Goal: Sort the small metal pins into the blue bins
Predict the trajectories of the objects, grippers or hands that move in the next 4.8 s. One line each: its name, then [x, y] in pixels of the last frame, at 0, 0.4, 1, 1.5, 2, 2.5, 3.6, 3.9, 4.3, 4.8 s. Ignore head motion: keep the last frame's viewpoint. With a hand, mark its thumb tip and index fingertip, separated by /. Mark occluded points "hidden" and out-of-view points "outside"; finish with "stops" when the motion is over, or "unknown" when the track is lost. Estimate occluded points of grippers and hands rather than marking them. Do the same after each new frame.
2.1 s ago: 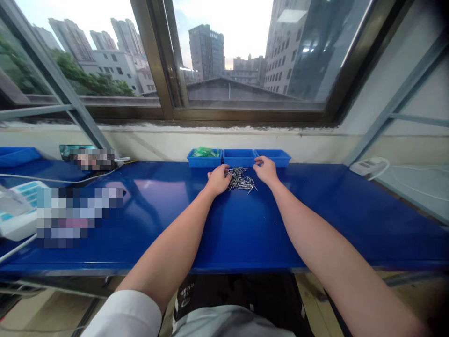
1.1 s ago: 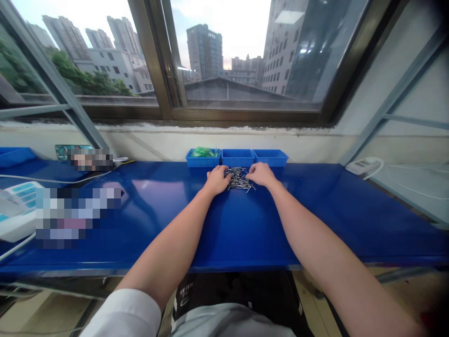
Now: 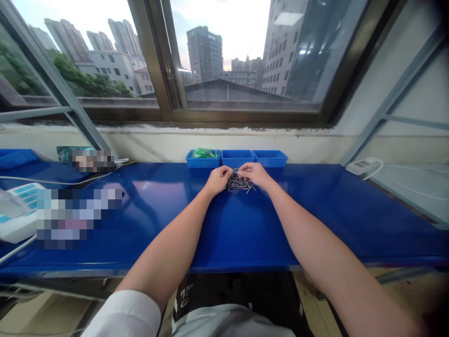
small metal pin: [236, 169] [245, 162] hidden hidden hidden hidden hidden hidden hidden hidden
small metal pin: hidden hidden hidden hidden hidden hidden [234, 171] [235, 171] [246, 161] hidden
right hand: [237, 174]/[240, 173] [250, 164]/[249, 163] [258, 165]/[261, 154] [247, 179]/[250, 181] [245, 178]/[248, 178] [247, 178]/[250, 177] [235, 171]/[235, 173] [238, 172]/[238, 171] [250, 164]/[249, 160] [254, 167]/[259, 154]

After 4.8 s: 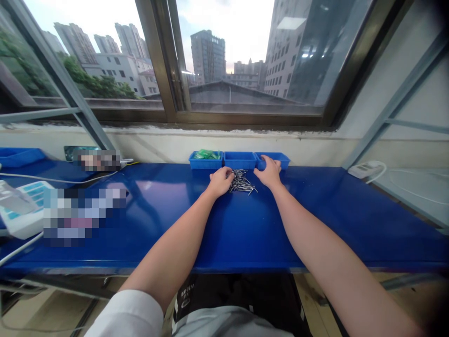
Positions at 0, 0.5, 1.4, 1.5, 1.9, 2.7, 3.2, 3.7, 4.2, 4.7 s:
right hand: [256, 169]/[261, 156] [253, 173]/[260, 156] [245, 175]/[246, 176] [243, 178]/[246, 180] [243, 175]/[246, 179] [240, 168]/[244, 171] [243, 169]/[244, 170] [257, 169]/[260, 157] [256, 172]/[260, 158] [241, 181]/[243, 183]

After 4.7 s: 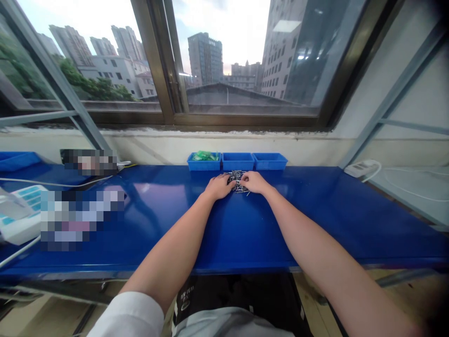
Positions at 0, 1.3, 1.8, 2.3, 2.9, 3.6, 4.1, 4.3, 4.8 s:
left hand: [235, 182]/[232, 177] [234, 177]/[236, 181] [235, 178]/[234, 169] [233, 179]/[230, 176] [234, 181]/[231, 177] [235, 182]/[233, 179] [235, 182]/[233, 178] [235, 177]/[234, 175] [232, 173]/[233, 178]
right hand: [240, 182]/[241, 184] [239, 174]/[240, 177] [243, 172]/[242, 171] [258, 169]/[261, 159] [254, 171]/[256, 161] [240, 182]/[243, 183] [243, 182]/[242, 180] [242, 179]/[239, 178] [235, 178]/[237, 181]

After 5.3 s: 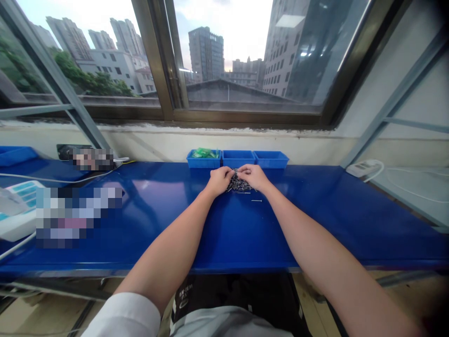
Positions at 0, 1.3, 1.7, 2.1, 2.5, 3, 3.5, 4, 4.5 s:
small metal pin: hidden hidden hidden hidden [242, 179] [238, 171] [237, 171] [237, 170] [250, 162]
left hand: [233, 171]/[234, 176] [232, 175]/[231, 174] [232, 176]/[231, 174] [236, 180]/[235, 177] [236, 181]/[236, 178] [235, 172]/[234, 180] [234, 174]/[234, 174] [232, 172]/[234, 175] [231, 169]/[231, 168]
right hand: [237, 174]/[238, 173] [255, 171]/[261, 156] [259, 167]/[259, 162] [241, 183]/[243, 181] [242, 180]/[243, 182] [240, 171]/[243, 178] [240, 170]/[241, 179] [240, 173]/[240, 172] [253, 166]/[251, 161]

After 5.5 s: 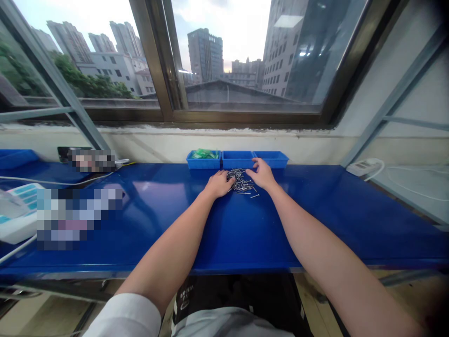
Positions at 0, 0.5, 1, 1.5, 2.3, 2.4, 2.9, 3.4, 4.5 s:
left hand: [234, 177]/[230, 173] [235, 180]/[232, 175] [235, 179]/[233, 177] [235, 171]/[233, 180] [234, 171]/[233, 177] [233, 170]/[234, 176] [231, 168]/[231, 167] [231, 173]/[231, 172] [238, 180]/[232, 176]
right hand: [248, 170]/[251, 160] [236, 180]/[236, 181] [237, 180]/[238, 183] [240, 174]/[240, 177] [237, 173]/[236, 177] [237, 173]/[235, 172] [240, 171]/[239, 165] [243, 175]/[247, 158] [242, 179]/[241, 180]

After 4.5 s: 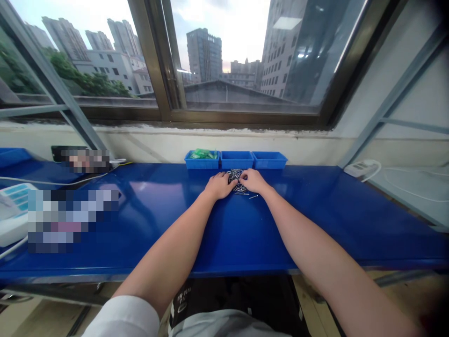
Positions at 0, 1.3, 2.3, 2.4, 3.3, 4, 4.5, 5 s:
left hand: [237, 181]/[231, 177] [235, 172]/[233, 180] [230, 169]/[228, 177] [230, 169]/[229, 177] [228, 171]/[227, 169] [233, 179]/[233, 179] [233, 180]/[234, 179] [233, 175]/[234, 178]
right hand: [240, 179]/[240, 181] [238, 175]/[237, 178] [237, 174]/[237, 172] [238, 174]/[238, 172] [254, 170]/[261, 156] [239, 180]/[240, 181] [239, 180]/[241, 184] [241, 175]/[240, 178]

